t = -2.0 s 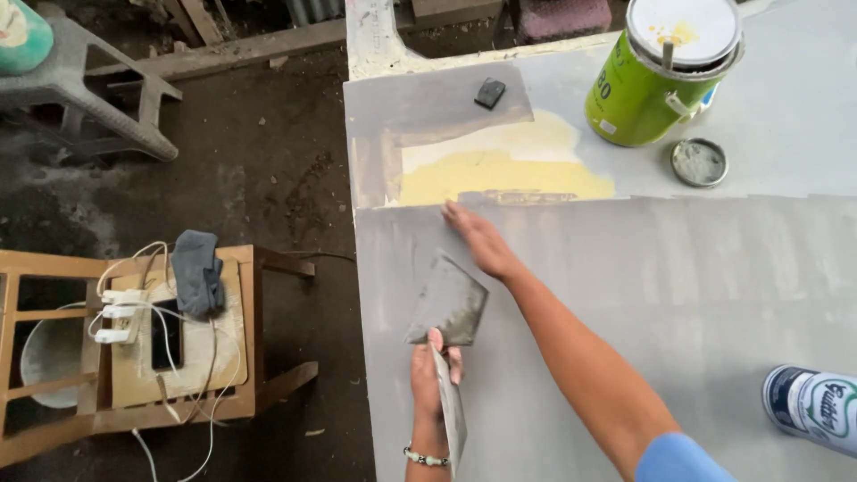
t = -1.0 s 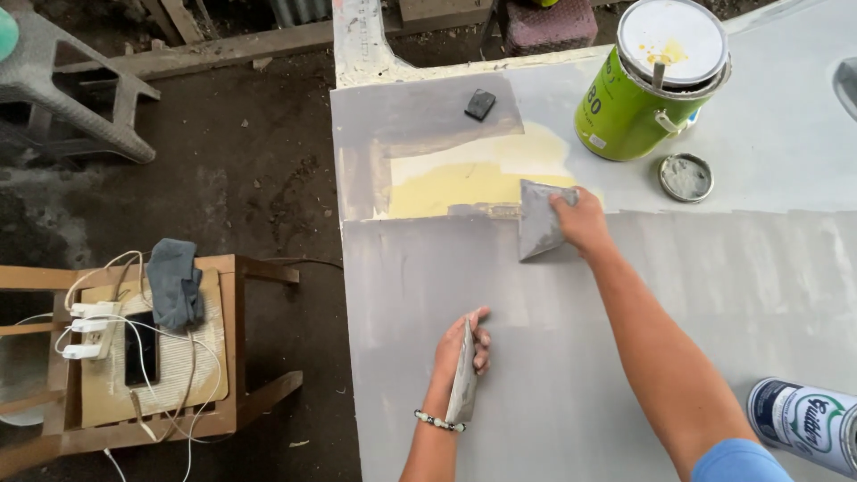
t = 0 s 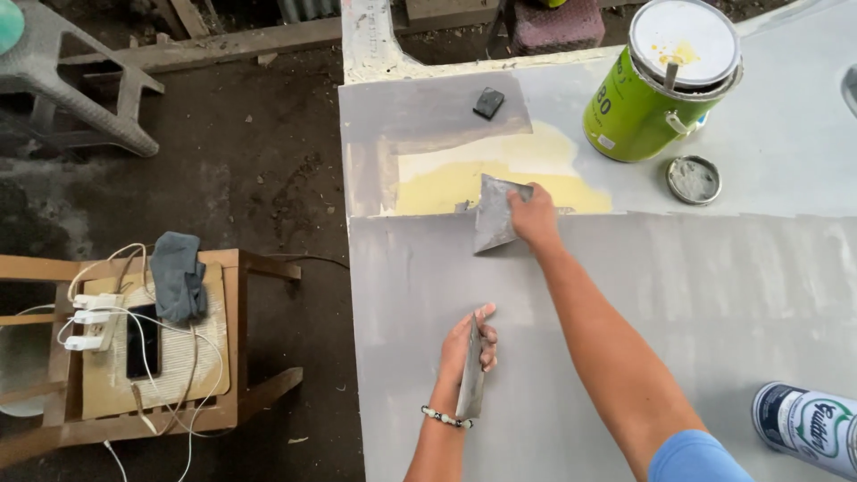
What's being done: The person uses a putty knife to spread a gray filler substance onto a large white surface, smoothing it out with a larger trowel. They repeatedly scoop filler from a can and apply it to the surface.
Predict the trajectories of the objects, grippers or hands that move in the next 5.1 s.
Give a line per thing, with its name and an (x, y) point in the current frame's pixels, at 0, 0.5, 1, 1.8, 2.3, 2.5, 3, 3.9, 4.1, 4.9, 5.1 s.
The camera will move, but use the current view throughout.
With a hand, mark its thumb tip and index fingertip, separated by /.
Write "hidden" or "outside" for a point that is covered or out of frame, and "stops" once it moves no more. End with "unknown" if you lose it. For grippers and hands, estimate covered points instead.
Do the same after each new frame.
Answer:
dark metal putty scraper blade: (497, 213) (478, 213) (505, 216) (509, 223) (486, 224) (459, 224) (343, 267) outside outside (367, 342) (367, 335)
filler-stained metal scraper blade: (470, 372) (465, 368) (475, 355) (473, 331) (472, 331) (466, 331) (397, 374) outside outside (388, 440) (386, 430)
left hand: (477, 312)/(493, 308) (473, 308)/(489, 305) (459, 300)/(488, 304) (458, 281)/(489, 289) (456, 282)/(487, 289) (452, 282)/(485, 287) (350, 322)/(384, 302) outside outside (357, 378)/(386, 391) (355, 371)/(381, 380)
right hand: (511, 191)/(524, 184) (490, 191)/(499, 187) (516, 194)/(524, 196) (513, 197)/(530, 186) (496, 202)/(508, 196) (473, 203)/(487, 194) (352, 240)/(359, 238) (376, 478)/(354, 440) outside/(375, 460) (361, 280)/(351, 237) (391, 313)/(329, 282)

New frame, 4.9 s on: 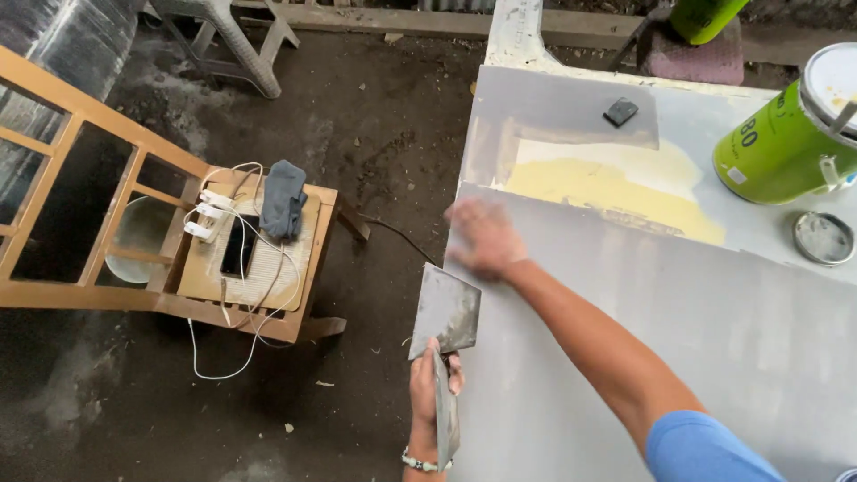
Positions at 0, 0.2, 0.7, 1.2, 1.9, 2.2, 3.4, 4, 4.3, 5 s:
dark metal putty scraper blade: (446, 311) (447, 304) (443, 354) outside outside outside outside outside outside outside
filler-stained metal scraper blade: (445, 408) (444, 399) (440, 470) outside outside outside outside outside outside outside
left hand: (429, 341)/(452, 362) (428, 334)/(450, 351) (419, 393)/(445, 412) outside outside outside outside outside outside outside
right hand: (449, 253)/(450, 211) (468, 293)/(420, 247) outside/(440, 455) outside outside outside outside outside outside outside

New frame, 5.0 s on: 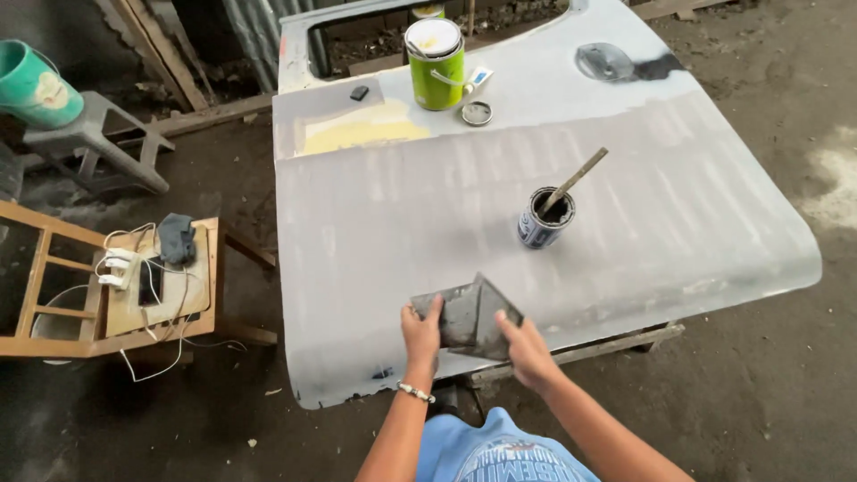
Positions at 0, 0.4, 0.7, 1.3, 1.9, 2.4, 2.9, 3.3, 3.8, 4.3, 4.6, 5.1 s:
dark metal putty scraper blade: (491, 321) (437, 287) (440, 286) (459, 285) (468, 287) (573, 265) (629, 224) (636, 213) (634, 213) (622, 217) (617, 221) (651, 232)
filler-stained metal scraper blade: (450, 315) (430, 299) (439, 303) (443, 281) (451, 287) (524, 263) (548, 242) (557, 232) (552, 223) (545, 234) (546, 226) (552, 205)
long flat stirring stick: (573, 181) (573, 181) (573, 181) (573, 181) (573, 181) (573, 181) (573, 181) (613, 179) (620, 182) (612, 184) (614, 187) (637, 198)
left hand: (439, 299)/(430, 299) (406, 270)/(447, 263) (430, 265)/(451, 261) (448, 277)/(435, 264) (459, 284)/(463, 274) (524, 251)/(529, 248) (545, 231)/(554, 226) (550, 218)/(563, 220) (546, 216)/(556, 207) (534, 229)/(534, 230) (539, 219)/(535, 222) (545, 195)/(548, 196)
right hand: (499, 315)/(488, 321) (453, 292)/(448, 263) (448, 287)/(447, 260) (463, 278)/(456, 278) (472, 283)/(473, 279) (587, 263)/(579, 260) (620, 171)/(622, 172) (626, 159)/(625, 168) (636, 163)/(632, 168) (630, 168)/(627, 172) (631, 171)/(626, 177) (677, 186)/(662, 190)

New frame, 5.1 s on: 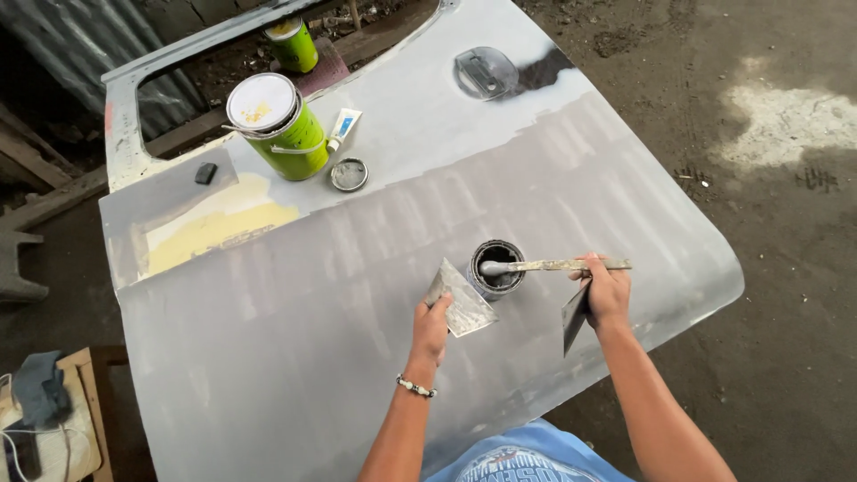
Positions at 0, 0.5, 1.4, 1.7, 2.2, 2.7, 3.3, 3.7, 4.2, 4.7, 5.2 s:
dark metal putty scraper blade: (574, 316) (617, 303) (575, 386) (579, 400) (600, 409) (590, 417) (592, 408) (554, 352) (544, 410) (490, 323) (422, 406)
filler-stained metal scraper blade: (459, 301) (467, 291) (478, 275) (475, 276) (477, 279) (475, 279) (466, 272) (471, 267) (471, 265) (452, 305) (351, 339)
long flat stirring stick: (554, 265) (576, 255) (545, 299) (541, 310) (537, 333) (538, 324) (545, 317) (539, 279) (552, 274) stops
left hand: (448, 295)/(454, 287) (435, 275)/(448, 282) (444, 263)/(466, 259) (444, 263)/(464, 259) (443, 266)/(463, 265) (440, 267)/(460, 265) (431, 263)/(447, 260) (438, 253)/(454, 251) (438, 246)/(456, 248) (425, 285)/(440, 281) (314, 340)/(332, 327)
right hand: (591, 255)/(577, 260) (628, 248)/(608, 251) (585, 320)/(567, 305) (570, 337)/(560, 314) (567, 375)/(545, 347) (562, 366)/(544, 331) (567, 352)/(543, 325) (541, 290)/(541, 267) (542, 367)/(533, 385) (494, 290)/(473, 294) (435, 377)/(423, 368)

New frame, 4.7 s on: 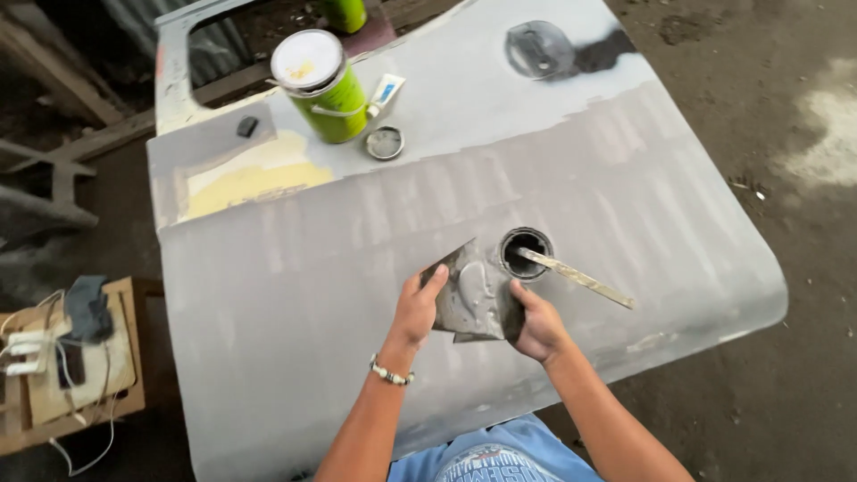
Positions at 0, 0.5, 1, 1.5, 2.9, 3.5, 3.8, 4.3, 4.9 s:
dark metal putty scraper blade: (503, 316) (424, 387) (384, 356) (344, 342) (333, 391) (349, 340) (350, 267) (339, 186) (335, 176)
filler-stained metal scraper blade: (467, 293) (362, 312) (297, 342) (289, 371) (233, 369) (285, 347) (302, 334) (302, 288) (331, 251)
left hand: (442, 269)/(458, 267) (327, 308)/(345, 298) (281, 355)/(294, 325) (288, 397)/(288, 369) (196, 386)/(236, 372) (290, 375)/(281, 349) (294, 340)/(305, 328) (288, 290)/(294, 282) (322, 259)/(318, 248)
right hand: (512, 283)/(490, 285) (440, 361)/(430, 351) (387, 346)/(387, 323) (351, 328)/(352, 302) (352, 380)/(346, 372) (352, 334)/(352, 317) (357, 259)/(356, 243) (344, 185)/(339, 178) (342, 178)/(335, 174)

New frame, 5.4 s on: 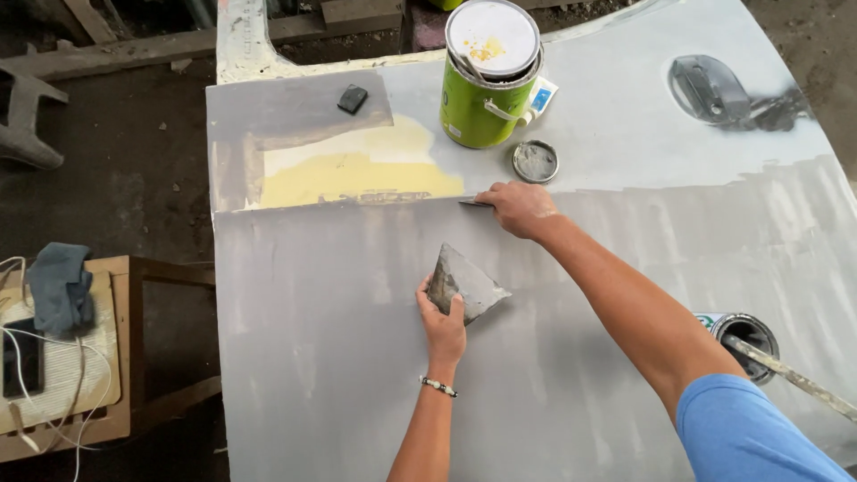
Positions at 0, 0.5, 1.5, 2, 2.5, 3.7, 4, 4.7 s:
dark metal putty scraper blade: (475, 202) (479, 207) (480, 276) (488, 360) (508, 461) outside outside (573, 305)
filler-stained metal scraper blade: (463, 284) (460, 302) (446, 366) (444, 430) (448, 480) outside outside (483, 385)
left hand: (456, 296)/(434, 274) (452, 315)/(432, 293) (438, 380)/(421, 356) (433, 445)/(415, 420) outside/(420, 471) outside outside (468, 399)/(452, 370)
right hand: (499, 210)/(480, 203) (502, 220)/(474, 204) (504, 284)/(478, 270) (518, 370)/(487, 352) (535, 475)/(505, 454) outside outside (600, 323)/(564, 299)

